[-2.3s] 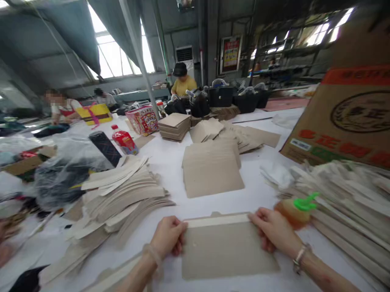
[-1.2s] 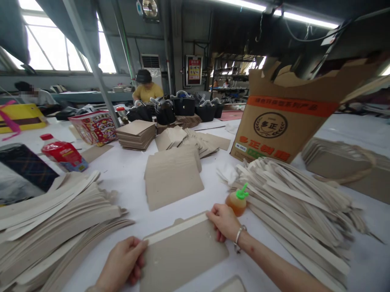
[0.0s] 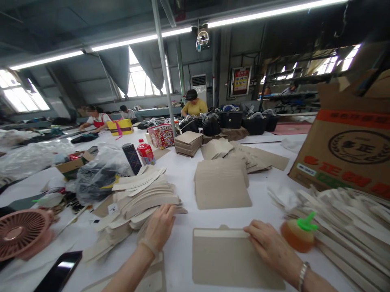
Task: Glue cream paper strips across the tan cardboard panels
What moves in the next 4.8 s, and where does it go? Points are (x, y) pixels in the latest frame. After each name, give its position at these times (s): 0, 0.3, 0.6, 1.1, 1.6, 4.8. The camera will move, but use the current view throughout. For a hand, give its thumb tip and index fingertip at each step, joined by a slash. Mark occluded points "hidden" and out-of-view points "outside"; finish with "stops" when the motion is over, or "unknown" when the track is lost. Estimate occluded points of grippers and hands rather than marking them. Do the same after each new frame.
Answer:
wide cream paper strip: hidden hidden (172, 213) (164, 216) (195, 221) (227, 249)
right hand: (253, 236)/(243, 238) (234, 241)/(228, 245) (207, 232)/(200, 231) (186, 214)/(183, 217) (217, 208)/(220, 214) (262, 250)/(268, 257)

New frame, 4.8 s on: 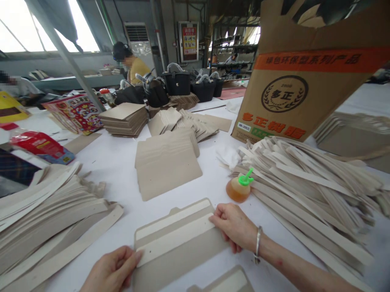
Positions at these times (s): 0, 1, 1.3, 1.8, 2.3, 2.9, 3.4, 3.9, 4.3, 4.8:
tan cardboard panel with strips: (225, 284) (225, 284) (225, 284) (225, 284) (225, 284) (225, 284) outside (190, 241) (194, 230) (194, 234)
left hand: (148, 248)/(133, 272) (142, 250)/(136, 267) (143, 251)/(137, 268) (140, 258)/(155, 242) (140, 279)/(165, 253) outside/(149, 285) outside (143, 269)/(141, 251) (155, 258)/(145, 228) outside/(138, 253)
right hand: (213, 219)/(218, 223) (208, 219)/(220, 226) (211, 218)/(218, 223) (213, 219)/(202, 212) (233, 228)/(204, 230) (247, 262)/(229, 249) outside (211, 231)/(206, 214) (205, 214)/(204, 205) (207, 226)/(212, 224)

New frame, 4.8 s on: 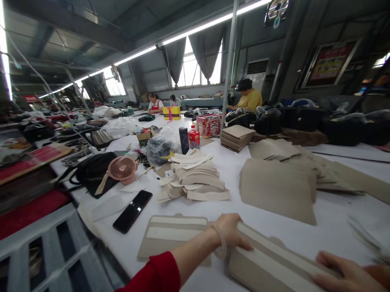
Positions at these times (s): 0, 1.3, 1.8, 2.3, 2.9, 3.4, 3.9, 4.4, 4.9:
tan cardboard panel with strips: (277, 268) hidden hidden hidden hidden hidden (172, 238) stops
stack of plain tan cardboard panels: (278, 187) (278, 187) (272, 187) (272, 186) (279, 197) (288, 209) (305, 243) (314, 282) (313, 270)
right hand: (311, 270)/(320, 276) (275, 241)/(273, 221) (258, 174)/(264, 166) (260, 164)/(262, 161) (257, 176)/(258, 171) (258, 195)/(261, 184) (276, 269)/(276, 237) outside (302, 286)/(289, 256)

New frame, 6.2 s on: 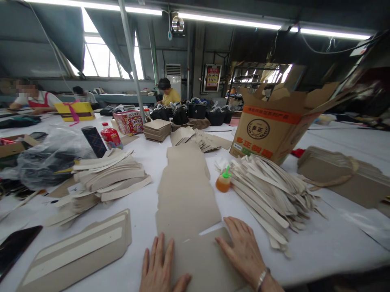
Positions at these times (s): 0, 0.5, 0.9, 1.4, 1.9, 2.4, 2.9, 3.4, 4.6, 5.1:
plain tan cardboard panel: (201, 264) (205, 265) (199, 243) (199, 254) (199, 250) (200, 246) (199, 245) stops
amber glue bottle with green nozzle: (223, 183) (223, 183) (223, 183) (223, 183) (223, 183) (223, 183) (223, 183) (223, 183) (223, 184) (241, 188)
left hand: (181, 273)/(173, 242) (178, 268)/(170, 240) (179, 266)/(171, 239) (185, 272)/(175, 238) (187, 288)/(185, 240) (180, 280)/(179, 229) (175, 229)/(174, 230) (195, 268)/(193, 246) unknown
right hand: (219, 241)/(221, 225) (228, 248)/(227, 244) (213, 213)/(213, 213) (213, 213)/(214, 214) (214, 212)/(215, 216) (214, 213)/(215, 216) (214, 213)/(215, 215) (215, 212)/(215, 214) (223, 186)/(227, 177) (244, 193)/(242, 179)

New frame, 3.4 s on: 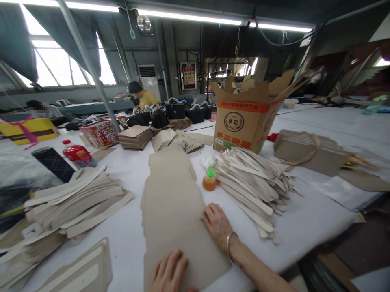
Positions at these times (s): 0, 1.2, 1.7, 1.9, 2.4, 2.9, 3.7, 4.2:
amber glue bottle with green nozzle: (210, 181) (209, 182) (225, 186) (254, 220) (252, 249) (241, 258) (239, 254) (245, 255)
right hand: (204, 216)/(204, 218) (209, 186)/(212, 175) (227, 192)/(224, 177) (260, 210)/(253, 200) (246, 260)/(252, 226) (241, 270)/(235, 239) (240, 263)/(232, 233) (239, 264)/(239, 233)

